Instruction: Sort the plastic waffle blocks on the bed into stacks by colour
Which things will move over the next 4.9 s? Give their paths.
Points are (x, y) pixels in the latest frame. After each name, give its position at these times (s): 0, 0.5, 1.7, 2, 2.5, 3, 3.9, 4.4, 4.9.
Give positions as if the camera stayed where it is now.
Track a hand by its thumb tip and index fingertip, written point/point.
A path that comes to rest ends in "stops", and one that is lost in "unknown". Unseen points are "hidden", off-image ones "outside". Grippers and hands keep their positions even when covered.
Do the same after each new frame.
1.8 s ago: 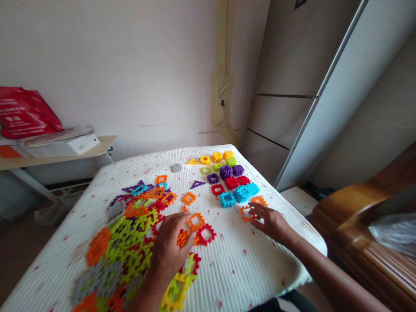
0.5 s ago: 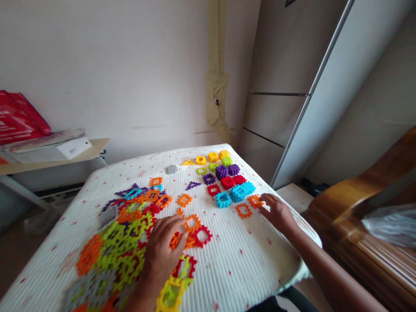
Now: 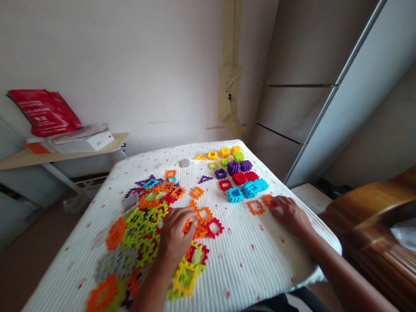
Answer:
orange waffle block with round hole: (204, 215) (204, 215) (208, 217) (209, 221) (213, 228) (235, 221) (259, 208) (256, 206) (256, 206)
left hand: (192, 220)/(198, 216) (199, 225)/(206, 217) (198, 224)/(201, 224) (200, 226)/(203, 225) (203, 227)/(201, 236) (202, 227)/(202, 232) (201, 227)/(203, 229) (193, 217)/(196, 218) (196, 198)/(198, 195)
right hand: (274, 208)/(270, 204) (256, 215)/(251, 214) (227, 227)/(220, 220) (220, 227)/(214, 224) (211, 239)/(210, 221) (241, 230)/(232, 217) (262, 211)/(253, 207) (261, 217)/(259, 219) (250, 230)/(254, 238)

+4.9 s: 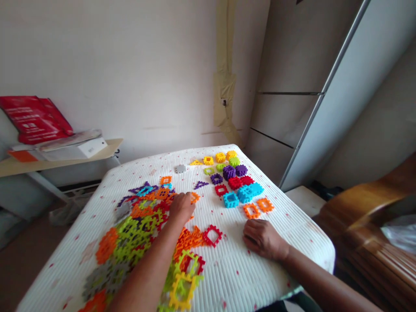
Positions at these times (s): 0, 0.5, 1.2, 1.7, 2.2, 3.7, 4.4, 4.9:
orange waffle block with small hole: (194, 198) (207, 215) (215, 230) (267, 205) stops
left hand: (191, 205)/(193, 201) (199, 224)/(203, 221) (208, 236)/(210, 235) (209, 230)/(209, 221) (206, 229)/(208, 220) (187, 227)/(188, 219) (183, 228)/(186, 226) (182, 223)/(185, 221)
right hand: (245, 235)/(250, 243) (244, 233)/(245, 236) (222, 237)/(213, 222) (273, 210)/(267, 199) (272, 210)/(264, 199) (269, 210)/(263, 197) (270, 204)/(268, 194) (247, 218)/(242, 217)

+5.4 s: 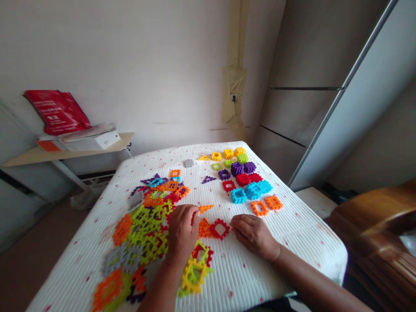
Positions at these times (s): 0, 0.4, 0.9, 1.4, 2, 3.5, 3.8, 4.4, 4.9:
orange triangular waffle block: (204, 209) (186, 204) (169, 203) (167, 202) (163, 202) (162, 202) (162, 202) (162, 202) (175, 203)
red waffle block with round hole: (220, 229) (220, 229) (215, 228) (193, 216) (191, 214) (227, 183) stops
left hand: (195, 213)/(199, 213) (181, 208)/(181, 207) (166, 206)/(166, 205) (165, 206)/(166, 205) (165, 205)/(165, 205) (164, 205)/(164, 205) (164, 205)/(164, 205) (165, 205)/(165, 205) (175, 205)/(176, 204)
right hand: (237, 230)/(232, 230) (235, 230)/(230, 232) (222, 231)/(221, 231) (200, 222)/(195, 221) (194, 222)/(192, 209) (236, 188)/(225, 181) (233, 189)/(225, 181) (233, 188)/(226, 182) (196, 199)/(188, 195)

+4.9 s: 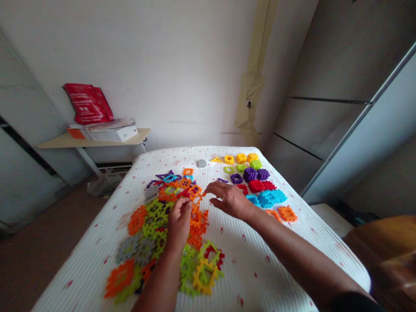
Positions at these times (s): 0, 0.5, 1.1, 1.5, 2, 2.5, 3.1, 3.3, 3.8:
orange triangular waffle block: (198, 200) (205, 207) (236, 219) (242, 224) stops
orange waffle block with round hole: hidden hidden (203, 217) (203, 217) (203, 217) (203, 222) (210, 216) (213, 217) (222, 228)
left hand: (191, 202)/(191, 201) (203, 208)/(202, 210) (199, 206)/(198, 206) (200, 206)/(198, 205) (198, 207)/(198, 205) (198, 206)/(202, 208) (204, 209)/(200, 204) (205, 210)/(201, 204) (215, 219)/(213, 213)
right hand: (212, 199)/(205, 194) (213, 209)/(209, 208) (246, 220)/(244, 224) (250, 224)/(249, 230) (248, 223)/(244, 228) (215, 228)/(210, 229) (215, 228)/(216, 217) (219, 228)/(218, 211) (229, 237)/(222, 221)

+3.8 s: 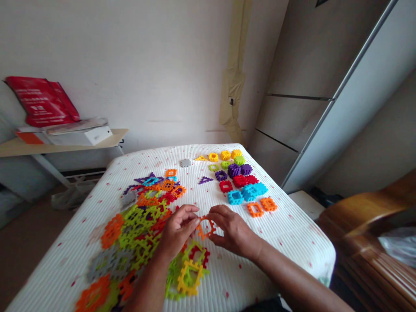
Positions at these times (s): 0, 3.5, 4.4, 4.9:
orange waffle block with round hole: (206, 226) (257, 210) stops
right hand: (213, 235)/(205, 220) (261, 218)/(249, 206) (262, 214)/(249, 206) (265, 218)/(252, 207)

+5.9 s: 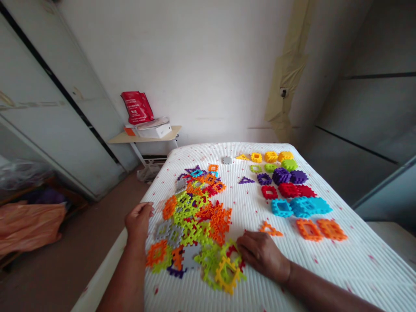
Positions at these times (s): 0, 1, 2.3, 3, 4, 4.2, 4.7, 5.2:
left hand: (151, 205)/(151, 204) (151, 203)/(151, 203) (151, 205)/(152, 205) (152, 205)/(153, 205) (158, 204)/(160, 202) (159, 204)/(160, 201) (171, 208)/(168, 201) (161, 206)/(162, 203)

